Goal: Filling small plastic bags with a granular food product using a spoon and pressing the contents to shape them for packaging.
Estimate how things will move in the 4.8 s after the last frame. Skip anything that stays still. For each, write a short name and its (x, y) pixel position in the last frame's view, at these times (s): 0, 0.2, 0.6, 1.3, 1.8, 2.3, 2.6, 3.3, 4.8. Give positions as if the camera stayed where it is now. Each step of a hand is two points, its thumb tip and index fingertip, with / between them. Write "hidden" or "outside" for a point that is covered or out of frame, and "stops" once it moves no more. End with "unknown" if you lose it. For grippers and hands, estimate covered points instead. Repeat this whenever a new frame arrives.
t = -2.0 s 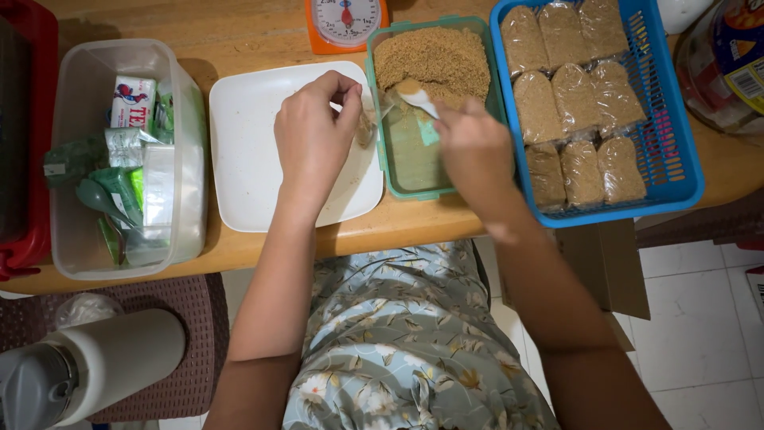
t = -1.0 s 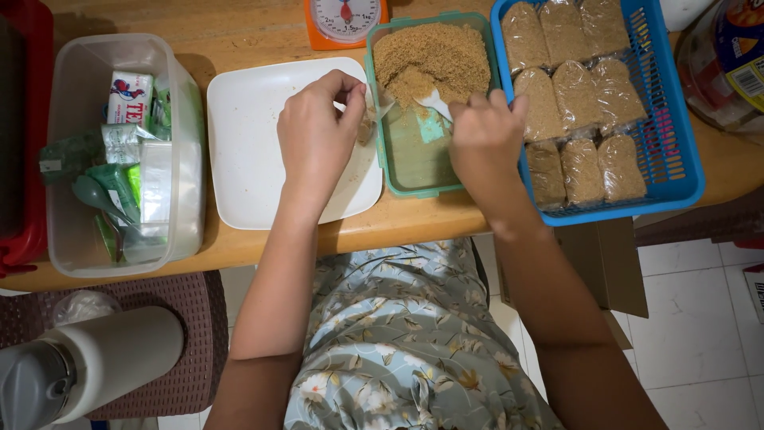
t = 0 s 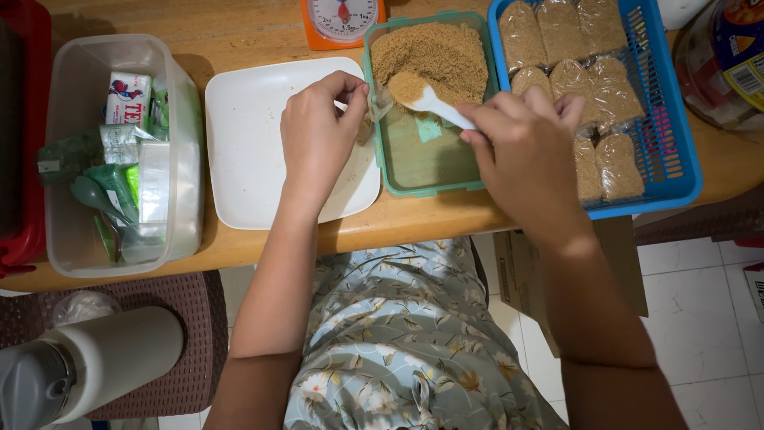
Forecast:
white plastic spoon: (446, 111) (431, 114) (410, 103) (453, 84) (490, 127) (480, 133) stops
small clear plastic bag of brown granules: (370, 116) (368, 118) (366, 120) (360, 114) (358, 105) (322, 106) (278, 22) outside (285, 84)
left hand: (360, 89)/(363, 105) (362, 88)/(364, 103) (363, 91)/(365, 103) (343, 85)/(344, 100) (337, 76)/(338, 92) (249, 62)/(230, 31) (228, 88)/(215, 65) (236, 107)/(241, 95) (332, 145)/(267, 75)
right hand: (466, 128)/(457, 111) (454, 133)/(445, 116) (440, 106)/(429, 101) (482, 79)/(466, 74) (415, 134)/(418, 79) (300, 67)/(301, 66) outside outside (252, 5)/outside

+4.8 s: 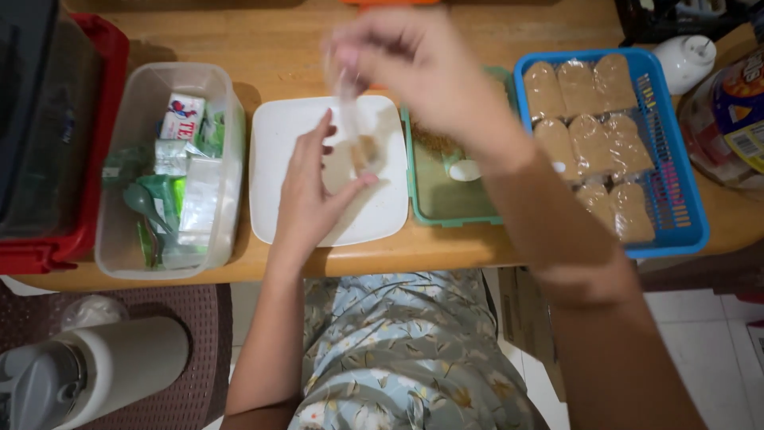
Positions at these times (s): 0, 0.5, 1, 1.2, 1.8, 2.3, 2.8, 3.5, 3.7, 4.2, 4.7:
white plastic spoon: (475, 170) (475, 170) (475, 170) (475, 170) (502, 173) (465, 171) (461, 164) (462, 163) (461, 158) (515, 160) (524, 186)
small clear plastic bag of brown granules: (355, 122) (379, 168) (416, 168) (426, 170) (441, 166) (440, 168) (441, 165) (441, 159) (444, 161) (450, 157) (415, 168)
left hand: (378, 176)/(326, 112) (390, 173)/(362, 132) (421, 156)/(414, 149) (433, 160)/(425, 151) (434, 148)/(430, 158) (433, 155)/(429, 154) (430, 151)/(429, 153) (431, 137)/(428, 144) (436, 140)/(432, 149) (451, 136)/(445, 147) (462, 150)/(458, 153)
right hand: (339, 58)/(324, 49) (408, 180)/(403, 137) (429, 183)/(429, 143) (440, 165)/(439, 168) (507, 170)/(513, 172) (469, 183)/(480, 174) (465, 180)/(474, 170) (465, 176)/(472, 170) (458, 166)/(465, 162) (520, 182)/(526, 167) (532, 202)/(540, 193)

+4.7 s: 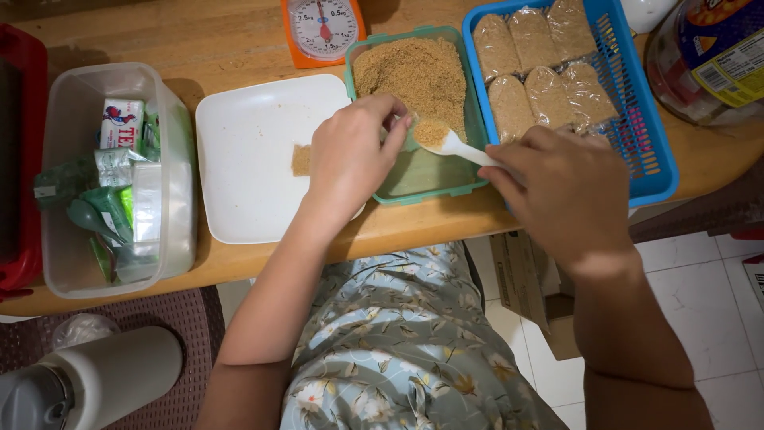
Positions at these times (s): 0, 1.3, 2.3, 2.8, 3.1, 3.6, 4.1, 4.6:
white plastic spoon: (469, 152) (397, 94) (459, 125) (454, 132) stops
small clear plastic bag of brown granules: (358, 146) (386, 115) (306, 123) (277, 121) (273, 117) (263, 150) (285, 162) (311, 192)
left hand: (405, 120)/(403, 125) (377, 94)/(365, 112) (286, 56)/(302, 48) (146, 60)/(164, 38) (305, 147)/(320, 150) (240, 139)/(270, 97) (241, 125)/(254, 79) (109, 80)/(176, 33)
right hand: (484, 167)/(491, 157) (418, 47)/(428, 70) (393, 133)/(386, 91) (249, 111)/(268, 104) (230, 112)/(260, 104) (309, 236)/(293, 206) (326, 248)/(308, 218) (338, 260)/(321, 240)

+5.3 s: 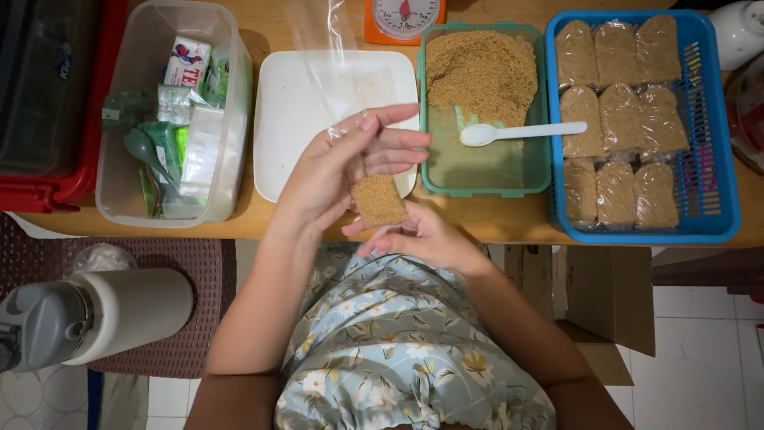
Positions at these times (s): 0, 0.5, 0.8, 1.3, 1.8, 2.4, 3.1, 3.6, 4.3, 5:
small clear plastic bag of brown granules: (355, 137) (355, 142) (355, 141) (357, 144) (362, 146) (364, 143) (358, 131) (358, 132) (359, 131) (411, 194)
left hand: (374, 118)/(414, 112) (362, 113)/(412, 109) (366, 111)/(415, 106) (378, 124)/(419, 120) (372, 121)/(417, 116) (373, 119)/(411, 122) (364, 129)/(385, 160) (366, 131)/(382, 161) (369, 133)/(385, 163) (416, 217)/(409, 253)
right hand: (370, 243)/(356, 227) (380, 259)/(366, 200) (366, 232)/(360, 218) (372, 229)/(355, 210) (379, 220)/(366, 219) (385, 195)/(377, 219) (372, 202)/(377, 231) (374, 205)/(381, 232) (373, 210)/(378, 235) (398, 191)/(361, 193)

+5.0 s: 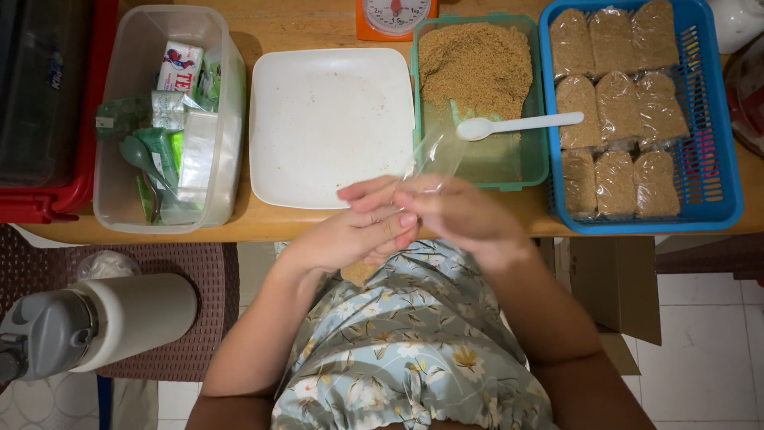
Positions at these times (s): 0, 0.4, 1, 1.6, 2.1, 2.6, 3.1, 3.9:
small clear plastic bag of brown granules: (406, 191) (398, 189) (426, 168) (350, 143) (360, 143) (371, 146) (365, 145) (352, 146)
left hand: (412, 214)/(407, 250) (400, 200)/(388, 233) (409, 195)/(424, 230) (338, 134)/(361, 153) (357, 139)/(387, 156) (365, 146)/(395, 159) (363, 141)/(392, 156) (348, 140)/(372, 148)
right hand: (392, 188)/(355, 191) (450, 150)/(373, 127) (442, 112)/(416, 166) (375, 200)/(366, 204) (377, 194)/(372, 181) (362, 219)/(359, 189) (365, 224)/(364, 185) (366, 219)/(384, 237)

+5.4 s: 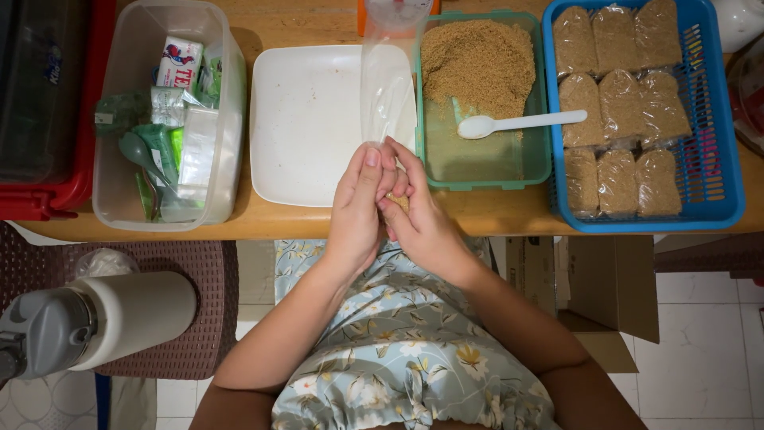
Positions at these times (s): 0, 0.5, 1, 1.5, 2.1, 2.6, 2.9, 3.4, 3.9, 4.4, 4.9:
small clear plastic bag of brown granules: (383, 131) (383, 133) (374, 132) (359, 143) (360, 143) (377, 142) (380, 140) (372, 141) (351, 143) (355, 147) (367, 144)
left hand: (370, 150)/(396, 165) (368, 150)/(389, 174) (361, 149)/(381, 172) (345, 138)/(363, 159) (345, 141)/(364, 162) (368, 141)/(388, 170) (367, 146)/(389, 170) (356, 134)/(381, 159) (329, 129)/(352, 143) (336, 133)/(355, 146) (347, 148)/(363, 158)
right hand: (384, 199)/(391, 143) (384, 199)/(384, 153) (373, 204)/(388, 138) (369, 214)/(371, 220) (381, 195)/(387, 219) (385, 176)/(388, 182) (393, 169)/(390, 179) (362, 202)/(364, 187) (377, 202)/(373, 202) (372, 219)/(370, 212) (383, 193)/(380, 142)

